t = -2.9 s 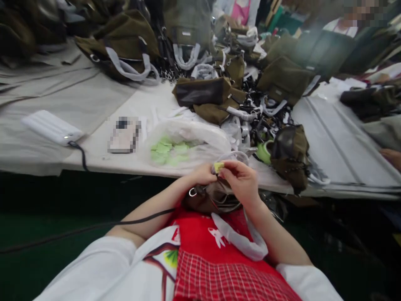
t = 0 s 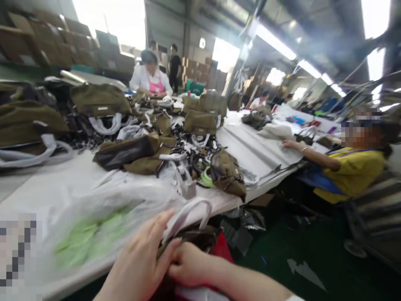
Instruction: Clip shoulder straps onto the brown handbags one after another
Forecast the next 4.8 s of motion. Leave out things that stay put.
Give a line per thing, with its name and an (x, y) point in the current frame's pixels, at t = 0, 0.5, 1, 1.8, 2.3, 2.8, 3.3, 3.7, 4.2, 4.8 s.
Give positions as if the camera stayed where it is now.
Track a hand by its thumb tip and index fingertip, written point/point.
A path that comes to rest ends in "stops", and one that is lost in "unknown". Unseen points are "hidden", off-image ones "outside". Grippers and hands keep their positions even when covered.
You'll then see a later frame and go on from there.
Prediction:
brown handbag with white-wrapped handles: (194, 244) (191, 256) (162, 266) (173, 261) (172, 258) (173, 261) (179, 259) (185, 254) (183, 260) (172, 264)
thin white loop fastener: hidden hidden hidden hidden hidden hidden (210, 207) (215, 203) (202, 219) (185, 240)
left hand: (176, 236)/(177, 215) (179, 240)/(183, 246) (171, 224)/(166, 242) (174, 219)/(178, 227) (174, 219)/(179, 228) (185, 220)/(187, 225) (188, 230)/(189, 238) (185, 227)/(186, 236) (184, 233)/(187, 236) (178, 224)/(185, 240)
right hand: (169, 268)/(164, 278) (184, 241)/(186, 250) (184, 239)/(177, 248) (216, 197)/(214, 196) (213, 195)/(212, 196) (218, 194)/(215, 193) (218, 208)/(212, 206) (220, 205)/(215, 202) (188, 232)/(183, 234) (192, 235)/(192, 240)

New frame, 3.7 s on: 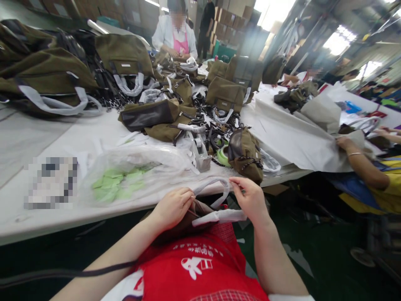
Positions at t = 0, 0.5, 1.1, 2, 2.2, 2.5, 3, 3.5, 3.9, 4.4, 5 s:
brown handbag with white-wrapped handles: (191, 219) (189, 224) (178, 224) (181, 224) (182, 223) (182, 225) (183, 223) (178, 225) (176, 219) (181, 220) (174, 219)
thin white loop fastener: (228, 182) (212, 194) (192, 208) (192, 204) (192, 204) (193, 206) (193, 203) (189, 202) hidden hidden hidden
left hand: (194, 197)/(194, 204) (193, 202)/(195, 205) (188, 193)/(193, 208) (187, 197)/(191, 200) (186, 196)/(191, 201) (187, 197)/(191, 203) (187, 196)/(190, 202) (188, 196)/(185, 202) (178, 188)/(176, 193) (190, 191)/(190, 191) (181, 195)/(185, 191)
right hand: (233, 185)/(228, 181) (196, 202)/(191, 202) (200, 206)/(199, 209) (196, 203)/(195, 208) (197, 203)/(195, 207) (198, 206)/(197, 211) (198, 201)/(196, 207) (195, 198)/(196, 207) (199, 188)/(199, 192) (192, 196)/(189, 199) (190, 198)/(188, 208)

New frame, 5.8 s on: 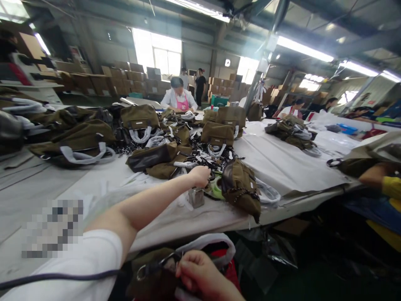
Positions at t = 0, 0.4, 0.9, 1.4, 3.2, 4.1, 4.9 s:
brown handbag with white-wrapped handles: (160, 274) (156, 278) (154, 275) (171, 266) (186, 286) (157, 274) (164, 281)
thin white loop fastener: (175, 258) (172, 260) (174, 249) (180, 245) (182, 247) (171, 243) hidden
coiled black shoulder strap: hidden (175, 188) (171, 206) (175, 205) (163, 216) (158, 216) (162, 225)
left hand: (206, 183)/(206, 179) (160, 198)/(169, 193) (170, 222)/(170, 221) (183, 227)/(183, 227) (187, 216)/(189, 219) (168, 237)/(167, 234) (164, 253)/(168, 250)
right hand: (181, 264)/(177, 277) (177, 264)/(174, 278) (178, 251)/(177, 262) (178, 250)/(176, 262) (180, 250)/(179, 260) (175, 242)/(175, 254) (173, 248)/(175, 260)

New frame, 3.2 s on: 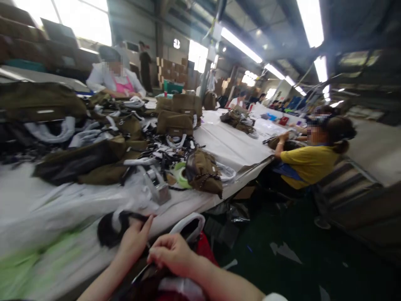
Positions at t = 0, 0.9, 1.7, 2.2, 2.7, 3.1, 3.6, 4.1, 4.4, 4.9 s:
brown handbag with white-wrapped handles: (160, 283) (120, 292) (132, 293) (142, 284) (150, 277) (141, 284) (134, 278) (124, 285) (133, 283) (138, 283)
thin white loop fastener: (149, 249) (135, 252) hidden hidden hidden hidden (138, 253) (140, 253) (147, 254) hidden
coiled black shoulder strap: (118, 228) (110, 230) (118, 238) (120, 237) (122, 237) (118, 240) (116, 236) (114, 234) (116, 233) (118, 235)
left hand: (151, 217)/(154, 219) (130, 247)/(127, 245) (127, 266)/(132, 260) unknown
right hand: (148, 253)/(148, 264) (140, 248)/(142, 260) (139, 254)/(142, 266) unknown

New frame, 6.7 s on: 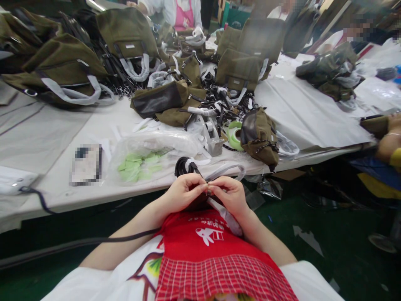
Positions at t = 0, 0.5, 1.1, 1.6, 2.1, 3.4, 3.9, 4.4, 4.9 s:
brown handbag with white-wrapped handles: (199, 203) (202, 206) (196, 198) (191, 201) (186, 213) (195, 186) (194, 183) (196, 181) (199, 178)
coiled black shoulder strap: (187, 167) (187, 168) (188, 168) (196, 166) hidden hidden hidden hidden hidden
left hand: (208, 186)/(207, 194) (209, 193)/(201, 202) (185, 170)/(180, 166) (192, 163)/(196, 158) (210, 201)/(210, 199) (180, 181)/(177, 186) (181, 168)/(178, 177) unknown
right hand: (209, 188)/(208, 188) (206, 196)/(208, 201) (229, 209)/(226, 204) (217, 212)/(218, 211) (202, 217)/(203, 216) (232, 162)/(232, 167) (228, 129)/(224, 129) unknown

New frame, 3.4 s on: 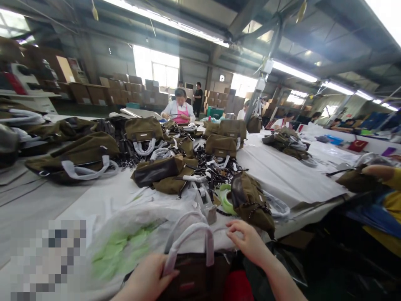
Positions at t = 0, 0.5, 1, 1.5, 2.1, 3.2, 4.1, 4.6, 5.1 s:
brown handbag with white-wrapped handles: (191, 276) (189, 271) (192, 266) (195, 262) (184, 275) (184, 275) (184, 275) (193, 282) (194, 279)
leopard-print charm with chain: hidden hidden hidden (230, 160) (228, 266) (216, 263) (223, 268) (231, 255) (242, 280)
left hand: (172, 270)/(168, 279) (175, 248)/(170, 262) unknown
right hand: (229, 233)/(230, 239) (220, 194)/(217, 194) unknown

